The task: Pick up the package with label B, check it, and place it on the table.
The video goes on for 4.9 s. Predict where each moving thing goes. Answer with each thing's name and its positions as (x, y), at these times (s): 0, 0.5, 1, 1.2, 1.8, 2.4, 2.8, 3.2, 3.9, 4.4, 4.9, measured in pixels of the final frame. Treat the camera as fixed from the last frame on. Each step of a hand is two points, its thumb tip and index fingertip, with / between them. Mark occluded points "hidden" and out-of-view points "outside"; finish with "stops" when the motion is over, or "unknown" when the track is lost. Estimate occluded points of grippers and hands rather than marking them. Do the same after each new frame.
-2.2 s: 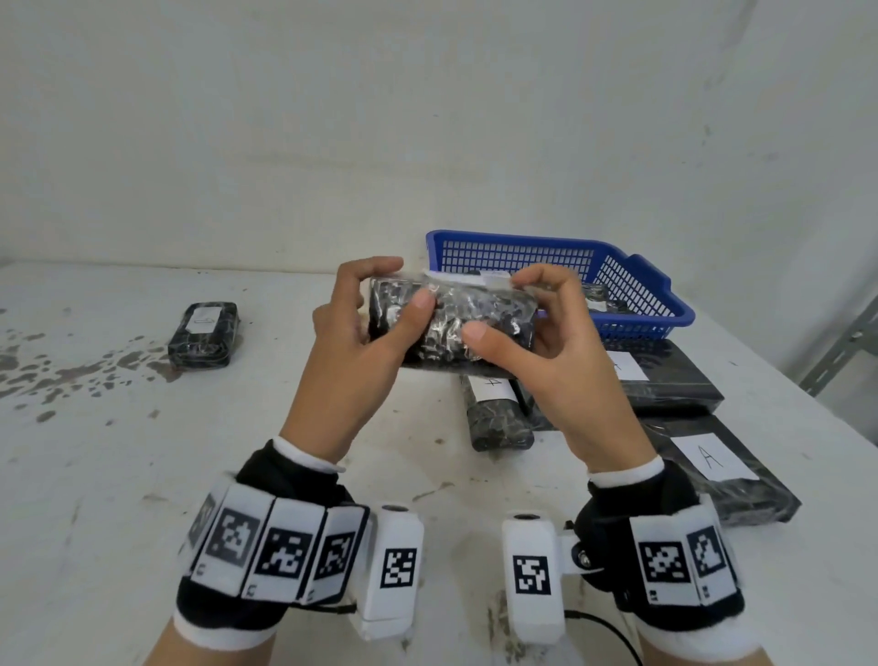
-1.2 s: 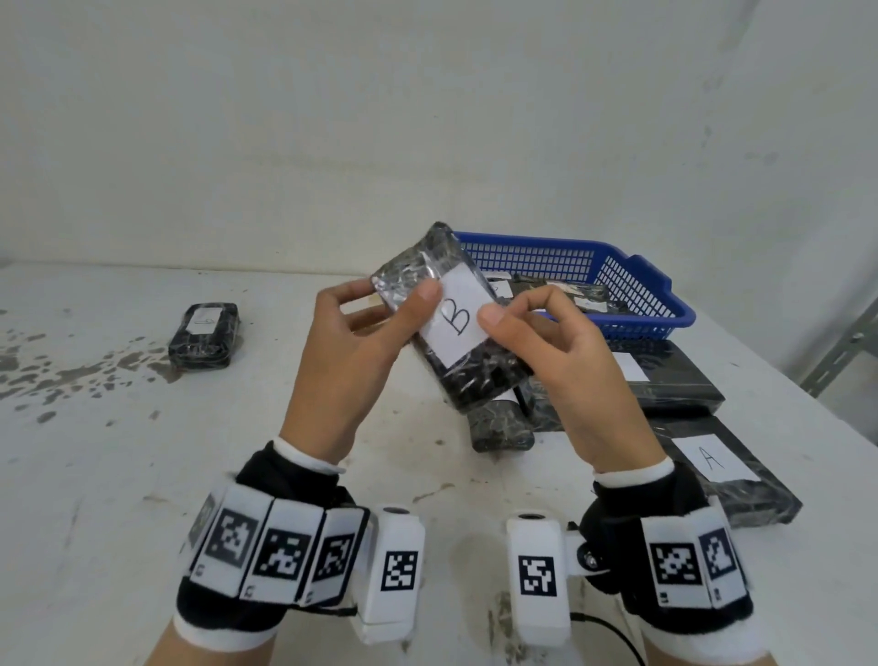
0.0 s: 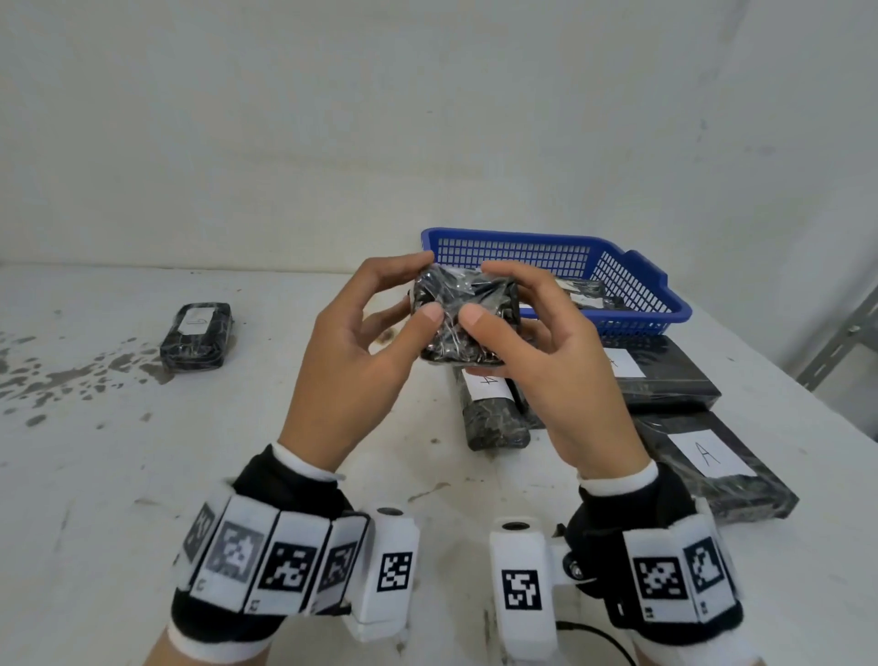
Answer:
larger black wrapped package labeled B: (465, 314) (460, 318) (449, 301) (449, 307) (453, 323) (444, 307) (451, 309) (453, 314) (463, 296) (457, 334) (454, 307)
left hand: (439, 308)/(441, 258) (438, 290)/(430, 269) (436, 316)/(410, 253) (440, 318)/(412, 258) (436, 306)/(426, 243) (435, 298)/(421, 255) (429, 296)/(420, 278) (443, 292)/(419, 294) (450, 305)/(418, 260) (452, 302)/(426, 232) (438, 287)/(409, 222)
right hand: (470, 315)/(483, 270) (472, 304)/(475, 266) (465, 316)/(505, 234) (466, 323)/(493, 257) (474, 310)/(483, 260) (455, 317)/(483, 248) (468, 314)/(480, 246) (469, 322)/(479, 276) (475, 312)/(506, 231) (480, 309)/(491, 247) (469, 310)/(505, 220)

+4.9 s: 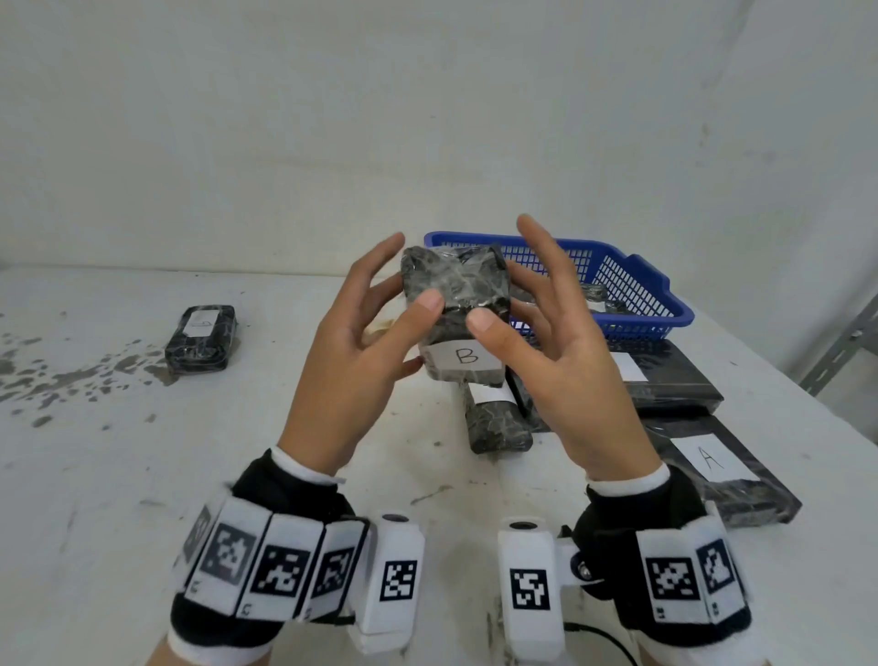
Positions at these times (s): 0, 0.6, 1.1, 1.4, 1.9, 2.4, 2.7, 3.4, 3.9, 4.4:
larger black wrapped package labeled B: (458, 310) (442, 305) (434, 277) (460, 289) (567, 403) (630, 476) (632, 478) (619, 457) stops
smaller black wrapped package labeled B: (200, 338) (200, 338) (200, 338) (200, 338) (200, 338) (200, 338) (200, 338) (200, 338) (200, 328) (200, 319)
left hand: (442, 291)/(414, 227) (485, 352)/(434, 225) (431, 290)/(372, 234) (460, 330)/(398, 247) (559, 425)/(525, 342) (637, 510)/(594, 424) (637, 529)/(584, 398) (657, 488)/(577, 379) (297, 297)/(289, 317) (228, 337)/(200, 330)
right hand: (473, 313)/(508, 225) (488, 306)/(504, 226) (499, 306)/(529, 224) (525, 293)/(542, 222) (626, 374)/(627, 347) (648, 464)/(686, 478) (677, 455)/(689, 492) (768, 443)/(766, 432) (452, 349)/(441, 353) (345, 372)/(349, 374)

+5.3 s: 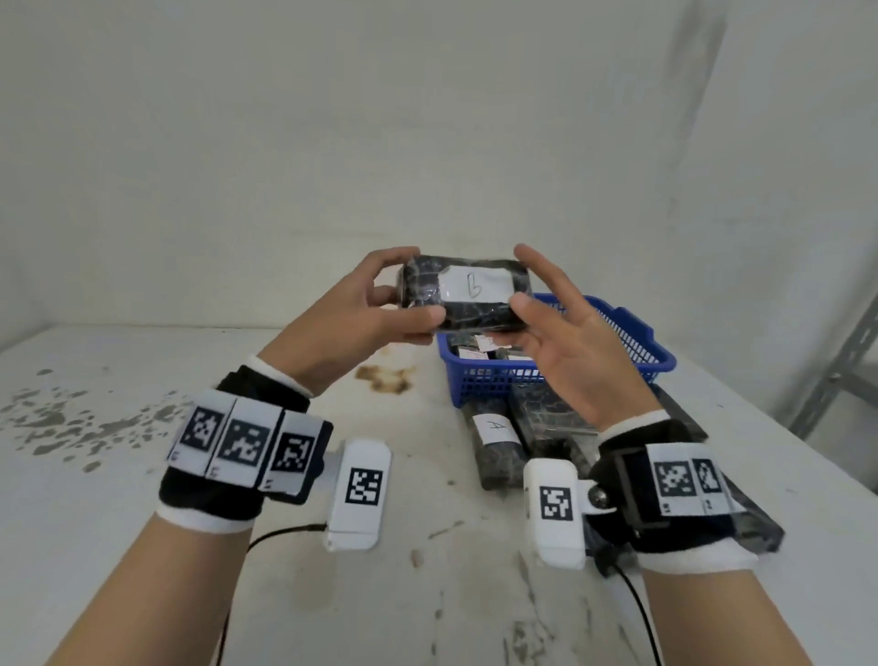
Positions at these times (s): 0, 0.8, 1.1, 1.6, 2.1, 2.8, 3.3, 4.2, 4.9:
smaller black wrapped package labeled B: (465, 291) (488, 277) (480, 276) (472, 284) (472, 285) (477, 291) (464, 276) (467, 269) (472, 272)
left hand: (452, 319)/(429, 254) (478, 291)/(451, 239) (457, 281)/(440, 236) (433, 253)/(442, 248) (462, 267)/(443, 251) (448, 248)/(452, 268) (425, 245)/(439, 265) (458, 272)/(427, 225) (429, 247)/(433, 240)
right hand: (517, 297)/(515, 249) (510, 286)/(525, 241) (500, 280)/(518, 240) (513, 264)/(501, 248) (486, 278)/(500, 245) (509, 253)/(509, 251) (511, 252)/(501, 258) (484, 276)/(510, 215) (508, 257)/(498, 235)

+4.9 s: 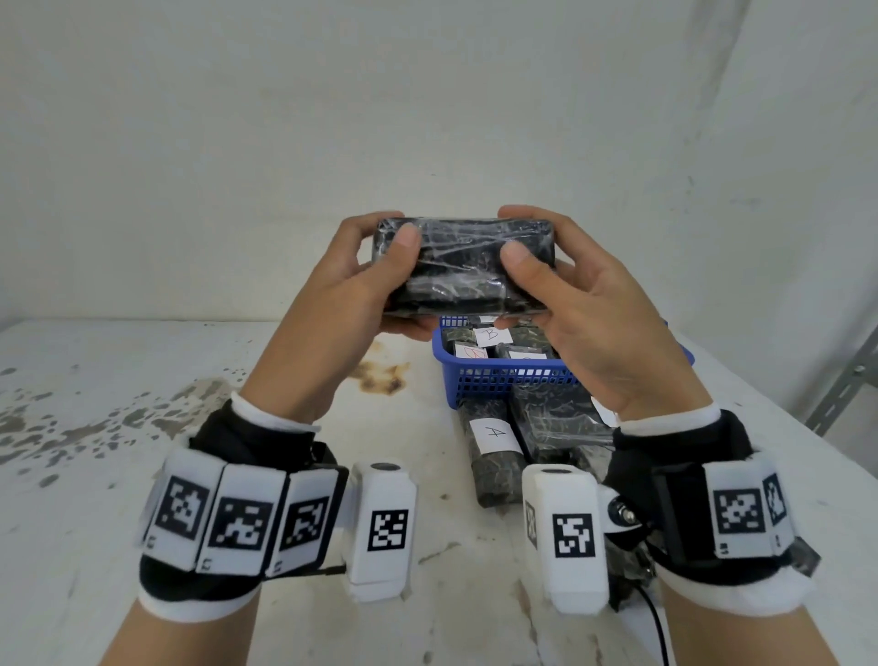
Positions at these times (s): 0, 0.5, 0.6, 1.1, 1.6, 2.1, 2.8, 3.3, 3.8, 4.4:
left hand: (411, 235)/(418, 226) (443, 237)/(427, 258) (427, 224)/(432, 258) (394, 212)/(428, 241) (440, 223)/(432, 250) (461, 279)/(429, 225) (406, 234)/(417, 223) (458, 249)/(423, 231) (407, 219)/(416, 252) (460, 266)/(429, 233)
right hand: (507, 247)/(496, 219) (482, 256)/(494, 231) (480, 269)/(492, 224) (512, 233)/(489, 217) (487, 243)/(487, 245) (473, 271)/(511, 198) (507, 242)/(501, 206) (480, 263)/(502, 229) (501, 232)/(497, 228) (493, 255)/(473, 232)

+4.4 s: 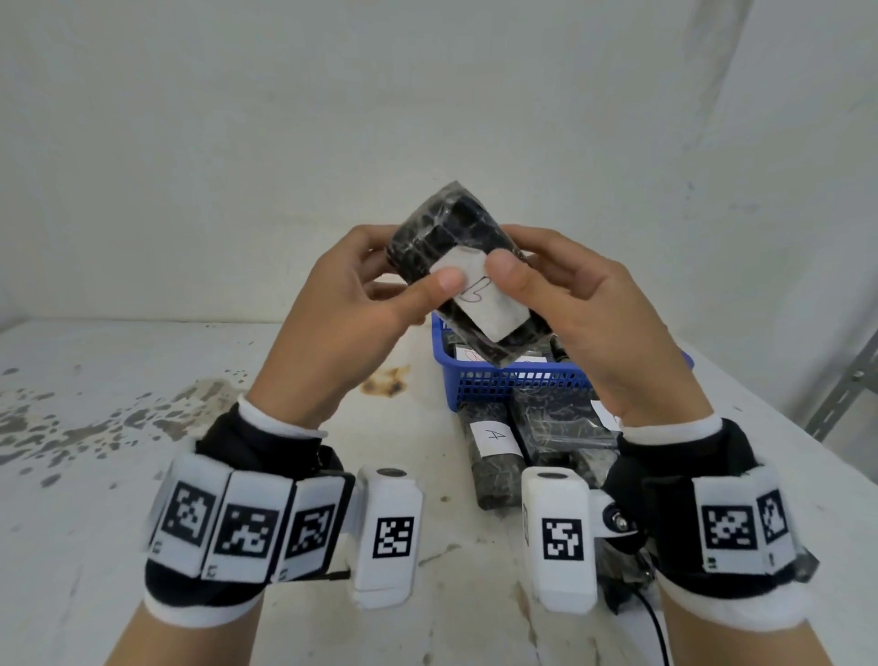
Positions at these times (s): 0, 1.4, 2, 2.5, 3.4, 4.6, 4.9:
smaller black wrapped package labeled B: (471, 273) (454, 260) (460, 288) (462, 299) (454, 274) (459, 301) (462, 304)
left hand: (462, 271)/(432, 237) (437, 266)/(414, 214) (447, 261)/(437, 213) (456, 254)/(435, 229) (442, 211)/(434, 264) (443, 253)/(429, 205) (445, 259)/(438, 218)
right hand: (495, 259)/(475, 236) (481, 282)/(504, 197) (478, 266)/(486, 202) (475, 255)/(477, 218) (466, 256)/(460, 249) (473, 270)/(482, 203) (482, 266)/(486, 206)

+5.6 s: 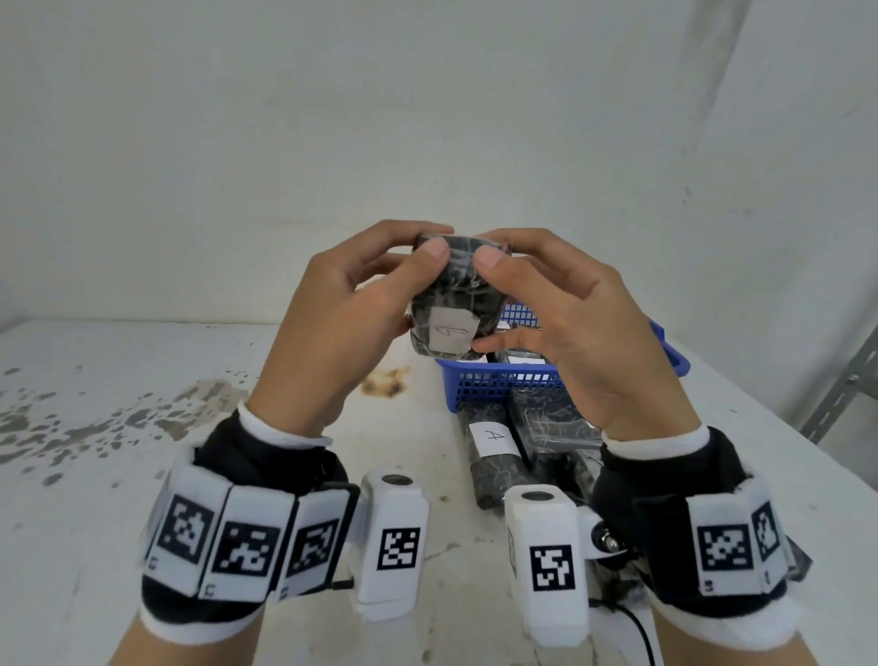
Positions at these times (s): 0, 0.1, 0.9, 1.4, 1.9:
smaller black wrapped package labeled B: (457, 297) (460, 298) (514, 383) (517, 533) (533, 547)
left hand: (443, 243)/(460, 237) (467, 256)/(466, 236) (496, 420)/(473, 322) (503, 566)/(466, 501) (510, 575)/(496, 526)
right hand: (484, 261)/(474, 255) (487, 259)/(475, 258) (572, 362)/(561, 344) (621, 465)/(616, 439) (619, 478)/(614, 461)

